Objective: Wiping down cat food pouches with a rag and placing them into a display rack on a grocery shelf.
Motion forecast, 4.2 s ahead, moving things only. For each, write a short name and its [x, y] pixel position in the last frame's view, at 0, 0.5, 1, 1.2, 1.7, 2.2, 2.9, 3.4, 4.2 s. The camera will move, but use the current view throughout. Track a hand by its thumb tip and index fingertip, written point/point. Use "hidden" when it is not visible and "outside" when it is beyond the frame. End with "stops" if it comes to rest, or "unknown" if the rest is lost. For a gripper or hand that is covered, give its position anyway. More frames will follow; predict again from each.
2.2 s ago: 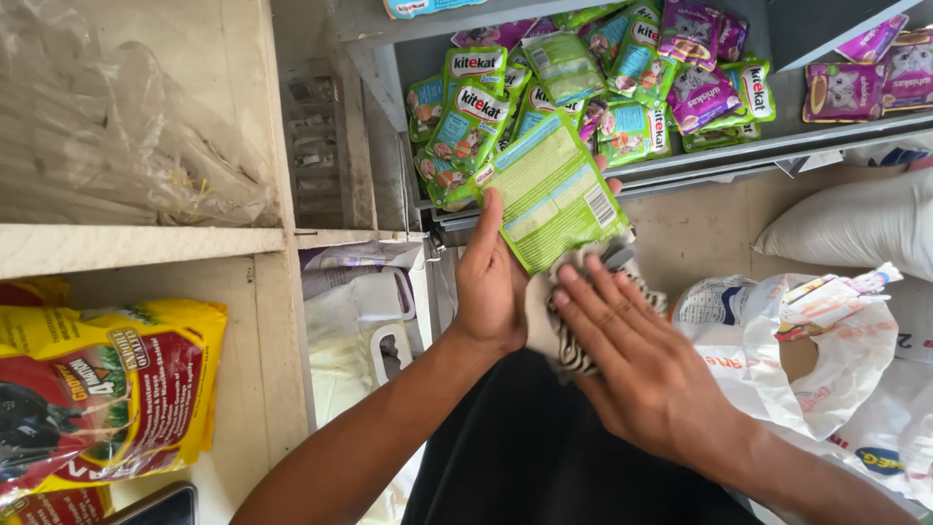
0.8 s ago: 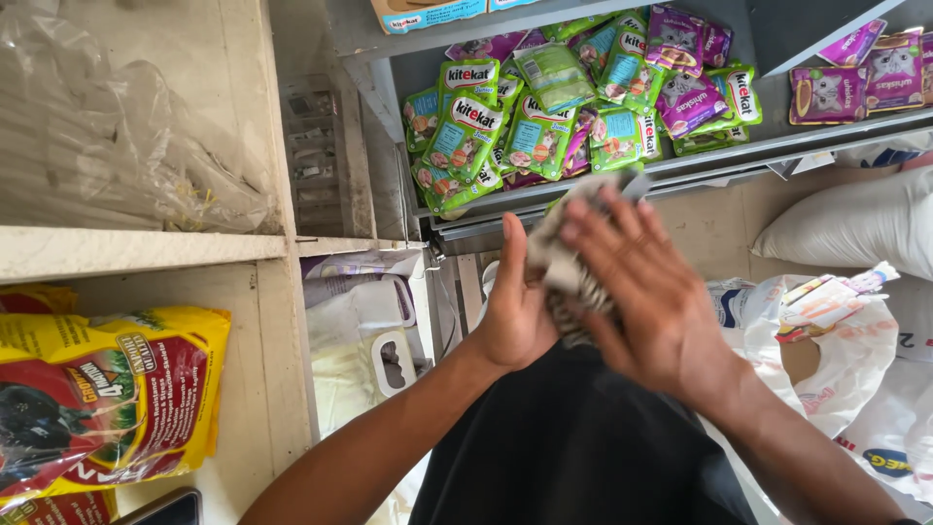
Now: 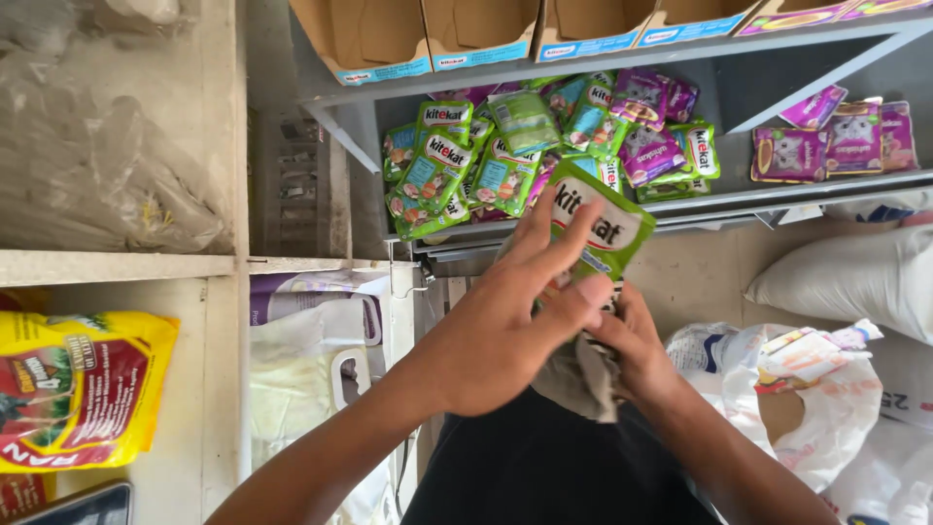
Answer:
striped grey rag: [586, 367] [700, 300] [729, 231] [676, 195] [448, 177] [440, 163] [457, 160] [459, 164] [619, 283]
green Kitekat pouch: [590, 236] [673, 241] [653, 211] [578, 191] outside outside outside outside hidden
left hand: [594, 291]/[601, 207] [706, 275]/[717, 202] [622, 218]/[697, 141] [500, 195]/[579, 105] outside outside outside outside [424, 199]/[401, 182]
right hand: [589, 320]/[570, 280] [680, 287]/[667, 264] [697, 240]/[686, 198] [662, 201]/[668, 188] [451, 214]/[422, 107] [443, 186]/[407, 93] [459, 191]/[424, 93] [454, 195]/[412, 102] [656, 234]/[631, 237]

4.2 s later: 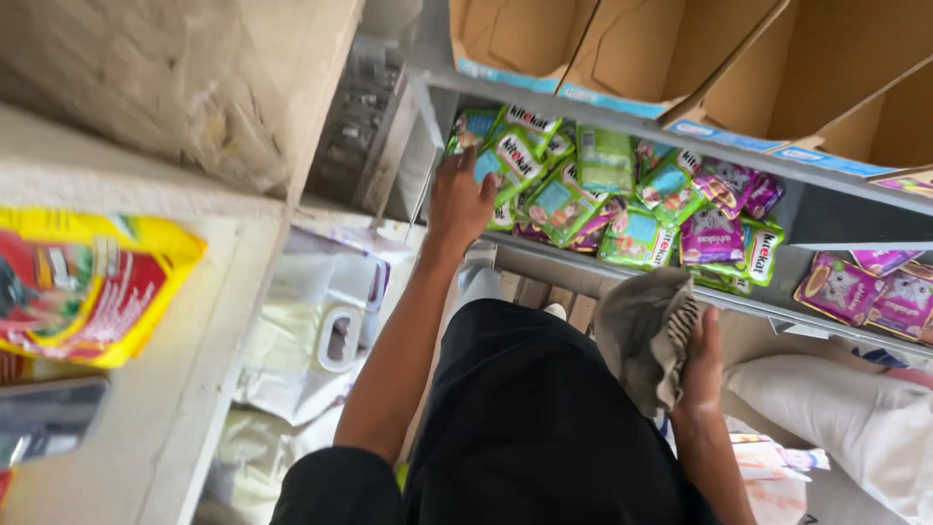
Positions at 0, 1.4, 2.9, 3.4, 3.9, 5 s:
striped grey rag: [649, 335] [729, 336] [511, 275] [502, 281] [512, 268] [492, 270]
green Kitekat pouch: [506, 165] [545, 244] [518, 261] [533, 250] [509, 255] [516, 247]
left hand: [491, 177]/[475, 150] [518, 250]/[545, 230] [462, 231]/[539, 242] [454, 225]/[532, 242] [449, 224]/[536, 241] [436, 220]/[520, 229]
right hand: [712, 306]/[676, 294] [773, 390]/[759, 323] [497, 314]/[513, 237] [461, 338]/[472, 259] [489, 290]/[525, 224] [470, 299]/[489, 224]

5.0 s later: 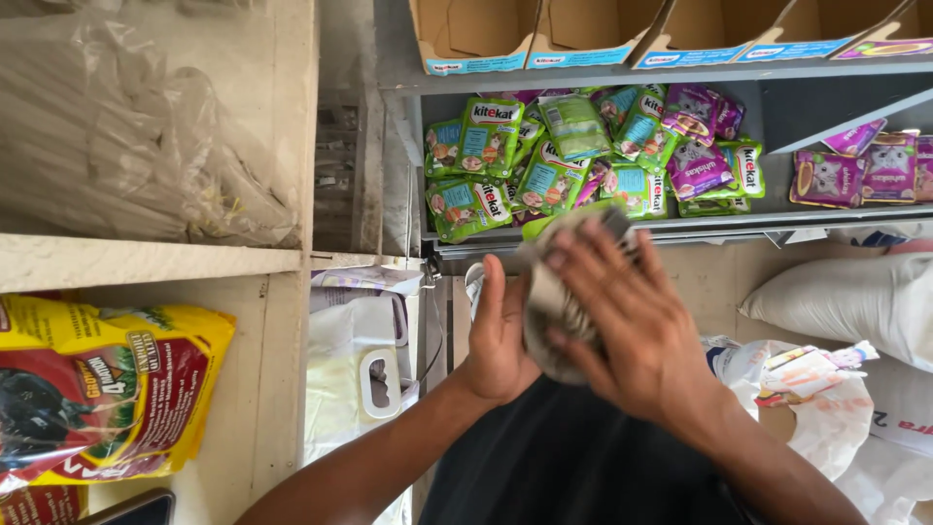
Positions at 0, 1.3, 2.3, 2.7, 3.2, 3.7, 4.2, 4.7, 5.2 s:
striped grey rag: [569, 299] [588, 302] [583, 331] [589, 326] [570, 335] [574, 305] [563, 325] [561, 346] [578, 335]
green Kitekat pouch: [569, 265] [578, 272] [581, 268] [570, 267] [581, 262] [546, 254] [545, 253] [537, 243] [527, 245]
left hand: [487, 264]/[576, 248] [492, 271]/[591, 245] [485, 268]/[587, 264] [480, 261]/[591, 260] [490, 265]/[591, 268] [459, 248]/[567, 233] [485, 257]/[561, 240] [478, 253]/[524, 224] [483, 251]/[548, 217]
right hand: [552, 334]/[553, 254] [580, 338]/[596, 257] [565, 382]/[568, 305] [585, 363]/[588, 283] [569, 403]/[542, 325] [567, 359]/[573, 285] [565, 370]/[552, 297] [564, 415]/[534, 342] [571, 395]/[559, 314]

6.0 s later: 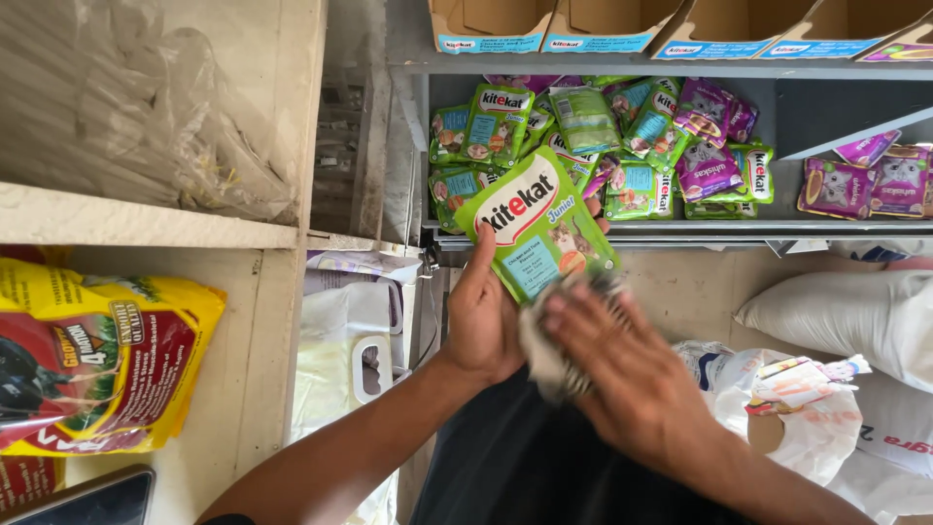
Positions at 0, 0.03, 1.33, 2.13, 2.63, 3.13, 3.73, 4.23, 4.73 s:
striped grey rag: [569, 335] [580, 319] [583, 316] [590, 287] [577, 283] [578, 309] [591, 289] [655, 307] [568, 303]
green Kitekat pouch: [536, 226] [532, 228] [534, 229] [574, 253] [573, 261] [584, 250] [567, 247] [581, 282] [583, 255]
left hand: [485, 226]/[559, 196] [483, 226]/[556, 197] [490, 228]/[567, 198] [476, 236]/[596, 223] [495, 249]/[594, 253] [484, 243]/[590, 246] [505, 246]/[607, 213] [554, 255]/[584, 253] [492, 240]/[602, 247]
right hand: [574, 380]/[558, 308] [578, 363]/[567, 294] [572, 369]/[564, 300] [579, 305]/[603, 226] [563, 327]/[564, 250] [559, 357]/[560, 278] [551, 325]/[613, 203] [642, 280]/[645, 283] [570, 349]/[555, 284]

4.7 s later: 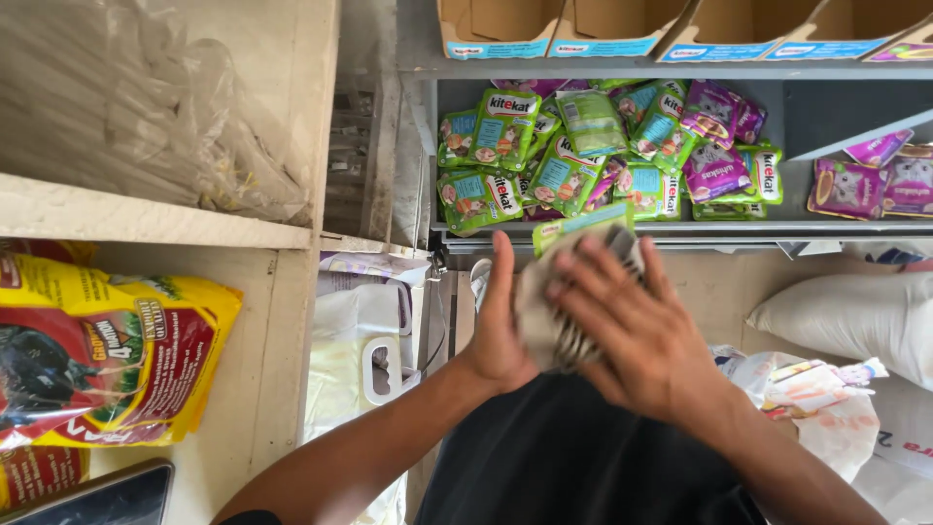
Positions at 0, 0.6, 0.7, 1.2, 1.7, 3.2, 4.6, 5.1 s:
striped grey rag: [569, 303] [584, 293] [583, 295] [587, 287] [609, 304] [589, 293] [591, 309] [589, 283]
green Kitekat pouch: [583, 255] [559, 271] [573, 262] [574, 268] [575, 274] [594, 257] [591, 257] [578, 247]
left hand: [494, 241]/[602, 248] [492, 246]/[606, 249] [495, 249]/[590, 263] [498, 241]/[605, 243] [543, 265]/[608, 252] [511, 251]/[596, 247] [507, 239]/[604, 260] [509, 229]/[615, 233]
right hand: [571, 348]/[556, 284] [577, 316]/[590, 235] [563, 341]/[572, 257] [573, 322]/[581, 242] [609, 318]/[623, 235] [568, 357]/[564, 275] [572, 375]/[571, 295] [589, 324]/[588, 248]

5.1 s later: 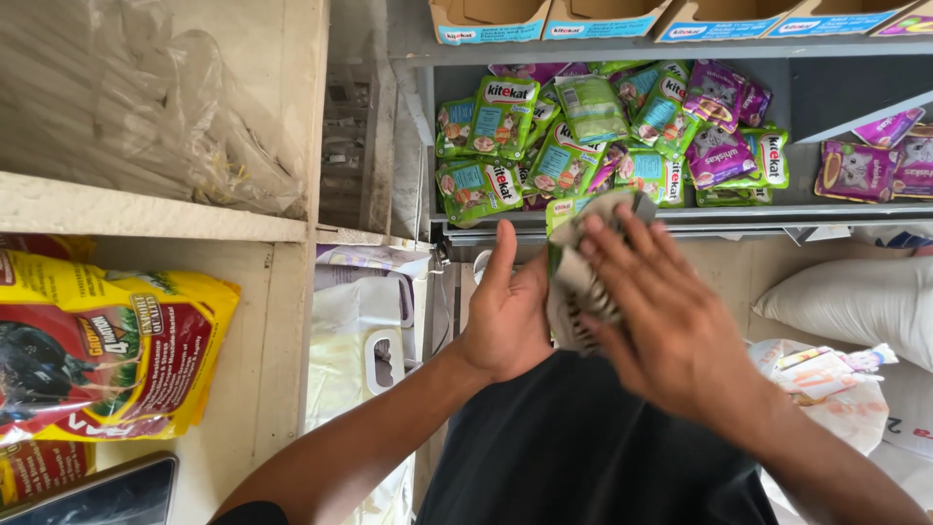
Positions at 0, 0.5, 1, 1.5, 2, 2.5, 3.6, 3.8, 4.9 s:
striped grey rag: [588, 277] [582, 293] [578, 321] [579, 306] [589, 290] [587, 292] [566, 318] [578, 291] [581, 288]
green Kitekat pouch: [576, 241] [576, 238] [576, 239] [587, 236] [566, 239] [570, 243] [555, 230] [557, 232] [545, 223]
left hand: [504, 223]/[613, 225] [493, 226]/[599, 229] [485, 228]/[597, 232] [493, 232]/[593, 238] [480, 222]/[587, 216] [483, 223]/[596, 224] [473, 225]/[576, 200] [471, 220]/[582, 197] [482, 214]/[553, 192]
right hand: [589, 319]/[586, 241] [589, 332]/[579, 259] [574, 386]/[555, 306] [565, 372]/[559, 300] [588, 333]/[594, 255] [591, 326]/[592, 246] [570, 376]/[546, 304] [575, 355]/[568, 276] [573, 340]/[575, 266]

